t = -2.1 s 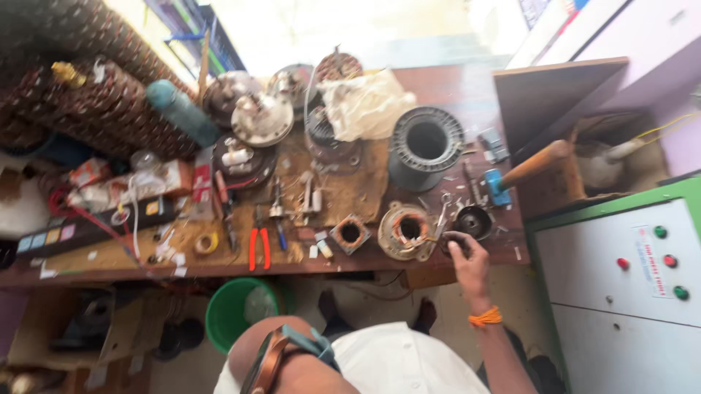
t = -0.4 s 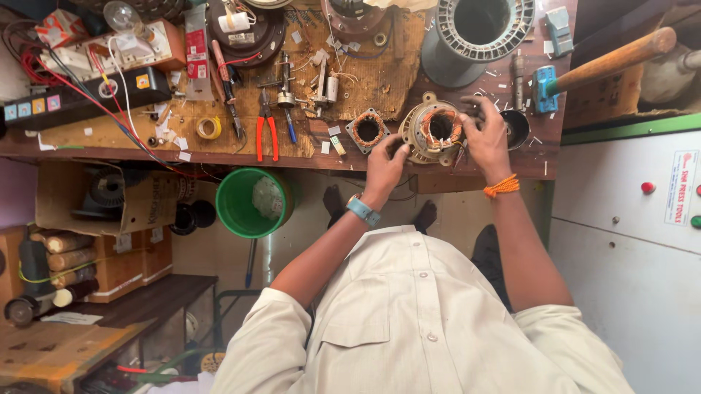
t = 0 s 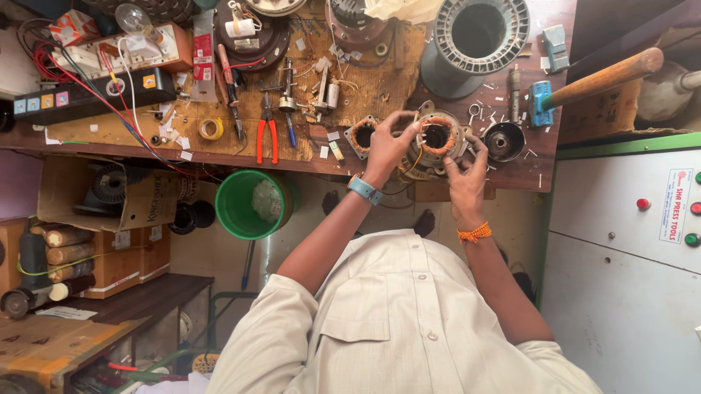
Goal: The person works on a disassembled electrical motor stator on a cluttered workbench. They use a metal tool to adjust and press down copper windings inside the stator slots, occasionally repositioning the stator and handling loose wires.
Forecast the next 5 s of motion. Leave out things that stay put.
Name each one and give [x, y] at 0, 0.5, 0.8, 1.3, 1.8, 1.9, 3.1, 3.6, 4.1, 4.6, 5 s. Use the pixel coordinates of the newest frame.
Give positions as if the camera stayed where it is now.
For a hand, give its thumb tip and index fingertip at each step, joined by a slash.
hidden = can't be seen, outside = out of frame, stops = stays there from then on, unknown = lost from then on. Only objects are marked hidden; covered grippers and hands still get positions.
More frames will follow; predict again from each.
copper-wound stator in round metal housing: [434, 140] [419, 164] [417, 160] [419, 159] [423, 156] stops
left hand: [417, 123]/[415, 113] [396, 148]/[399, 144] [400, 144]/[400, 137] [406, 135]/[408, 128] [414, 137]/[418, 127] [417, 139]/[421, 130] [426, 141]/[425, 131] stops
right hand: [444, 157]/[467, 133] [433, 177]/[449, 151] [419, 152]/[419, 137] [428, 143]/[432, 136] [431, 141]/[434, 134] [433, 138]/[437, 132] [435, 133]/[433, 132] [435, 136]/[432, 122] [430, 134]/[433, 126] [440, 119]/[435, 118] [437, 135]/[433, 129]

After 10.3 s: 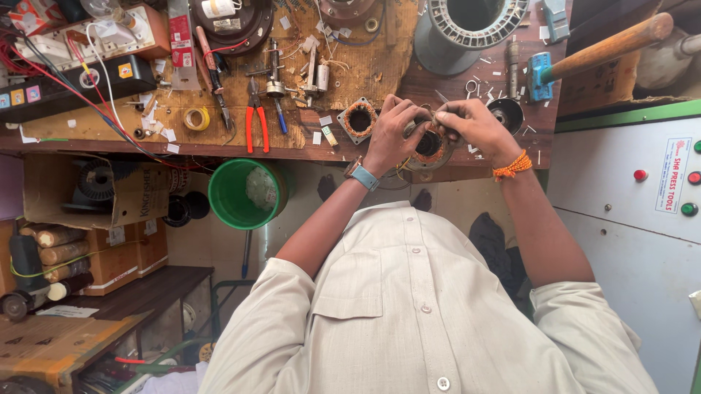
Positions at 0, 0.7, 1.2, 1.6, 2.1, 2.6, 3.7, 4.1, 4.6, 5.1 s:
left hand: [428, 126]/[426, 118] [423, 126]/[422, 121] [425, 127]/[424, 120] [427, 125]/[427, 118] [433, 123]/[436, 114] [429, 121]/[428, 116] [434, 122]/[439, 112] [435, 119]/[436, 110] [425, 113]/[427, 106] [425, 110]/[427, 104]
right hand: [438, 115]/[434, 125] [433, 123]/[436, 115] [439, 122]/[438, 104] [438, 124]/[440, 115] [448, 107]/[449, 113] [440, 124]/[444, 114] [445, 112]/[449, 114] [445, 115]/[445, 113] [445, 115]/[440, 105] [437, 118]/[437, 108]

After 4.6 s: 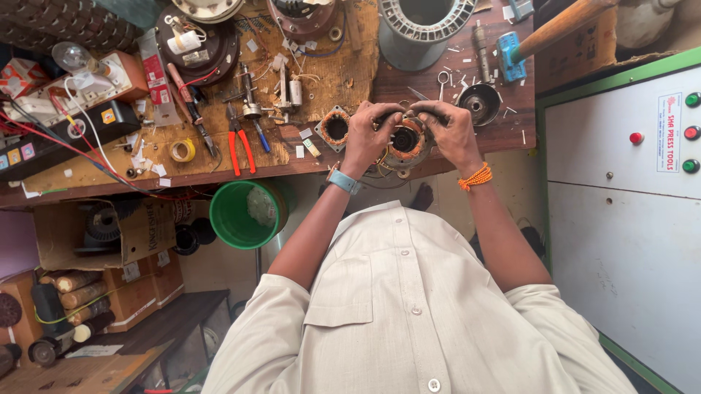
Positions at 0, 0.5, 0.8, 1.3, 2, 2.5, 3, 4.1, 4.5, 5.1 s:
left hand: [401, 117]/[401, 109] [401, 113]/[402, 107] [403, 112]/[403, 106] [410, 120]/[409, 107] [409, 112]/[406, 107] [409, 113]/[405, 108] [407, 114]/[404, 105] [402, 102]/[403, 95] [401, 105]/[392, 71] [404, 104]/[399, 70]
right hand: [421, 115]/[415, 106] [414, 119]/[412, 109] [414, 116]/[415, 108] [417, 109]/[419, 103] [421, 108]/[418, 105] [416, 110]/[419, 106] [414, 109]/[418, 104] [422, 101]/[415, 91] [411, 107]/[408, 97] [407, 103]/[404, 96]

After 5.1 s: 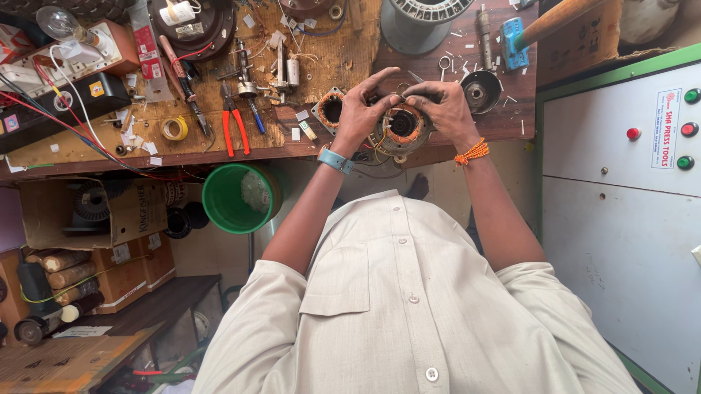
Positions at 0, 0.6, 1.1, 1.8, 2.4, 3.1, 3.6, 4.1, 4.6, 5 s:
left hand: [402, 100]/[398, 64] [402, 104]/[406, 81] [394, 99]/[391, 95] [391, 92]/[390, 89] [387, 91]/[386, 88] [387, 88]/[387, 85] [387, 91]/[387, 83] [391, 86]/[391, 78] stops
right hand: [405, 99]/[403, 91] [407, 99]/[410, 93] [408, 97]/[406, 88] [400, 95]/[401, 83] [397, 92]/[398, 85] [397, 93]/[400, 87] [400, 92]/[403, 86] [403, 91]/[408, 84] [402, 88]/[408, 84] [416, 89]/[415, 85]

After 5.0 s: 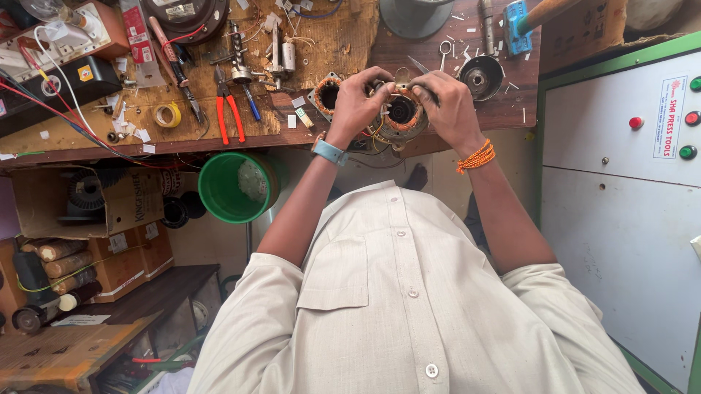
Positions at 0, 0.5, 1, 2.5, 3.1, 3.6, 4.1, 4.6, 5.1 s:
copper-wound stator in round metal housing: [399, 111] [397, 112] [397, 114] [406, 99] [414, 88] [411, 89] stops
left hand: [393, 85]/[391, 80] [390, 88]/[388, 82] [382, 86]/[382, 86] [375, 116]/[379, 120] [395, 112]/[415, 88] [398, 114]/[410, 93] [388, 114]/[404, 92] [384, 112]/[401, 92] [386, 105]/[398, 93]
right hand: [414, 88]/[413, 83] [418, 85]/[417, 83] [415, 91]/[414, 88] [424, 115]/[436, 74] [421, 112]/[437, 102] [447, 118]/[444, 119] [421, 131]/[427, 126] [449, 131]/[450, 126] [453, 133]/[454, 129]

